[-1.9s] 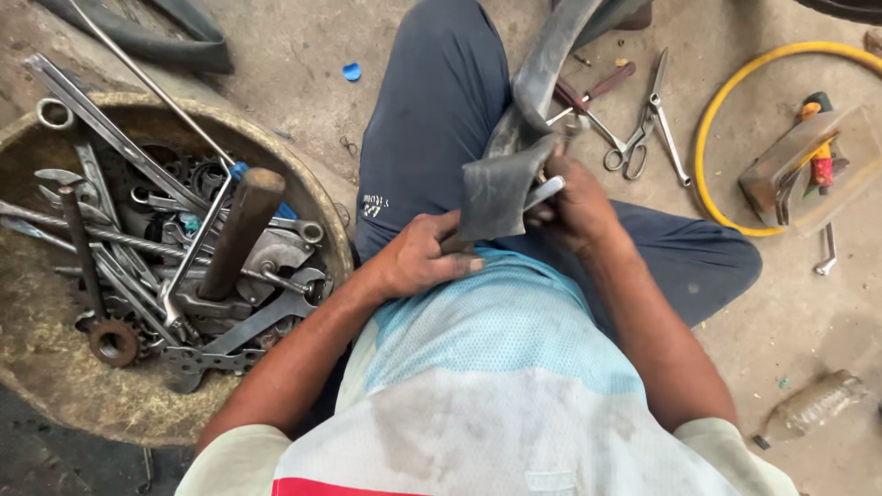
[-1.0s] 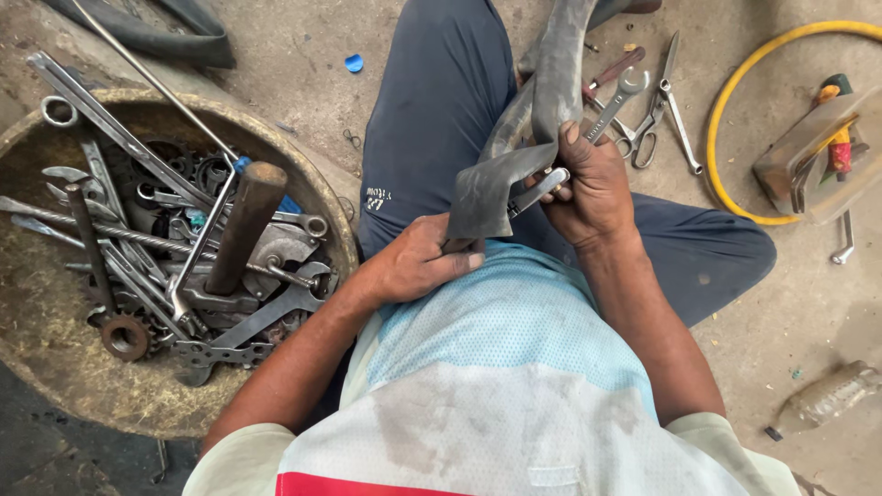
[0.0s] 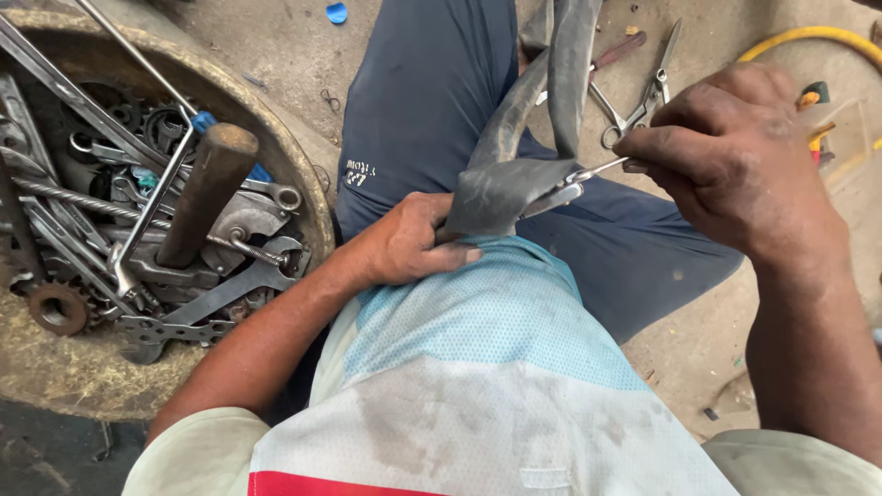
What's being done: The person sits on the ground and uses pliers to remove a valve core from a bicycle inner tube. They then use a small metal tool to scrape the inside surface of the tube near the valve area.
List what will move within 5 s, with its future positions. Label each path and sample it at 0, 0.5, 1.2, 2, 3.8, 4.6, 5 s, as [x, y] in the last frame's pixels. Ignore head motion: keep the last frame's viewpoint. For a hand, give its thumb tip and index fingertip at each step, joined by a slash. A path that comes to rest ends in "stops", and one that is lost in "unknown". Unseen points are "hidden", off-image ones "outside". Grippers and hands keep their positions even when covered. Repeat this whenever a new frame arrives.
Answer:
gray rubber inner tube: [531, 110] [530, 98] [531, 96] [532, 84] hidden [493, 74] [524, 70]
metal pliers: [537, 205] [547, 188] [463, 219] [551, 182] hidden [462, 158] [526, 162]
small open-ended wrench: [609, 164] [594, 160] [595, 154] [596, 147] hidden hidden hidden
right hand: [636, 170]/[630, 152] [588, 170]/[587, 148] [586, 172]/[594, 157] [620, 157]/[625, 132] [472, 142]/[466, 137] [531, 160]/[534, 141] [519, 172]/[510, 159]

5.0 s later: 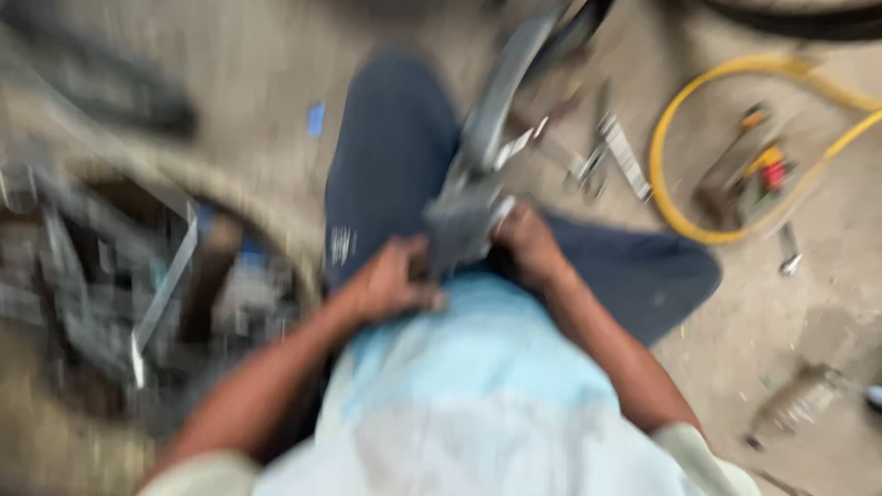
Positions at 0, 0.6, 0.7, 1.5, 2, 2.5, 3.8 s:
metal pliers: [499, 214] [438, 276] [437, 278] [519, 230] [534, 235] [438, 278] [527, 234]
left hand: [442, 303]/[429, 250] [464, 315]/[448, 283] [463, 315]/[443, 286] [459, 318]/[468, 261] [463, 320]/[452, 278] [460, 320]/[467, 268] [458, 325]/[470, 262]
right hand: [494, 223]/[484, 213] [562, 194]/[571, 181] [572, 194]/[583, 182] [568, 196]/[572, 188] [521, 226]/[511, 217] [580, 194]/[580, 191] [513, 224]/[505, 212]

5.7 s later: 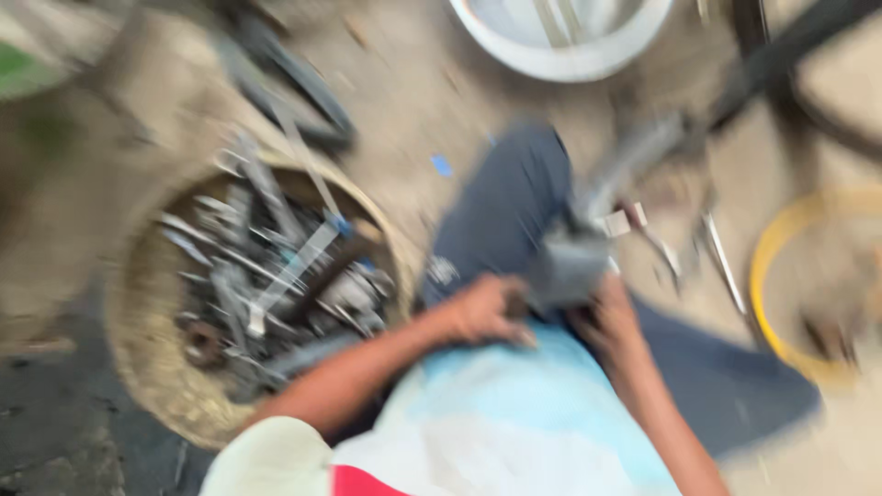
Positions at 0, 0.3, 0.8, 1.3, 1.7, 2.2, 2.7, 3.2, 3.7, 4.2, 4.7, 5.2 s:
gray rubber inner tube: [595, 200] [582, 212] [579, 212] [577, 212] [580, 210] [578, 214] [570, 215] [577, 209] [549, 232] [559, 246] [531, 201] [534, 194]
metal pliers: hidden [596, 292] [594, 291] [593, 285] [590, 289] [508, 317] [507, 316] [542, 280] [524, 288] [489, 329] stops
small open-ended wrench: hidden hidden [620, 271] [628, 272] [634, 273] [630, 260] [626, 246] [622, 231] [575, 175] [572, 174] [687, 226] [638, 286]
left hand: [527, 345]/[526, 308] [519, 366]/[526, 322] [518, 364]/[529, 324] [516, 367]/[529, 322] [513, 364]/[522, 322] [523, 366]/[535, 317] [511, 362]/[517, 320] [508, 331]/[527, 317] [487, 340]/[502, 322] [487, 343]/[500, 308] [525, 232]/[545, 218] [483, 245]/[523, 238]
right hand: [595, 256]/[580, 249] [592, 307]/[581, 293] [655, 278]/[652, 267] [597, 277]/[594, 271] [634, 277]/[637, 266] [635, 264]/[650, 255] [581, 268]/[572, 262] [608, 258]/[610, 222] [559, 189]/[561, 191] [556, 184]/[557, 186] [664, 228]/[671, 223] [653, 163]/[670, 152]

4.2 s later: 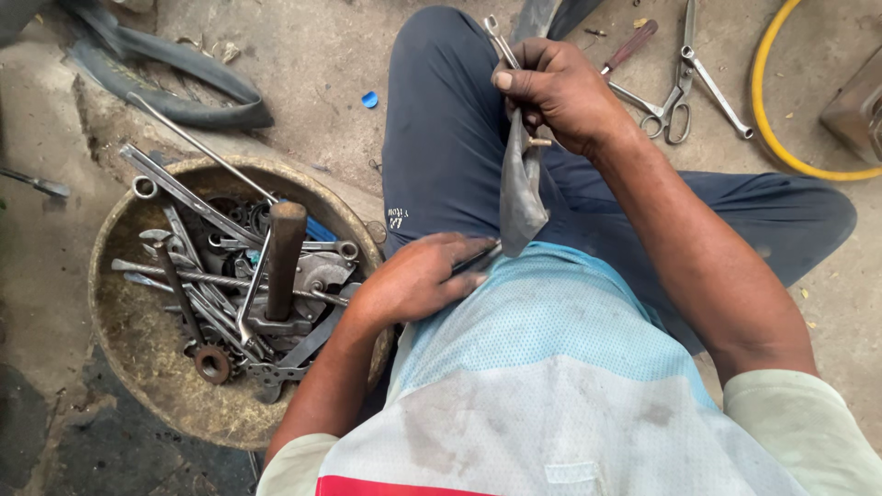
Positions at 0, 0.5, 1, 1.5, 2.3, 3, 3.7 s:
gray rubber inner tube: [521, 145] [470, 108] [465, 99] [409, 39] [411, 20] [541, 17] [578, 33]
small open-ended wrench: [509, 58] [660, 67] [629, 153] [629, 153] [629, 153] [629, 153] hidden
small dark valve core: [595, 32] [595, 32] [595, 32] hidden hidden hidden [698, 74]
left hand: [479, 272]/[484, 232] [475, 145]/[493, 121] [428, 177]/[472, 153] outside outside [572, 64]/[578, 41] [634, 121]/[624, 69]
right hand: [493, 77]/[497, 78] [634, 80]/[640, 71] [609, 5]/outside outside [541, 27]/[551, 4] unknown

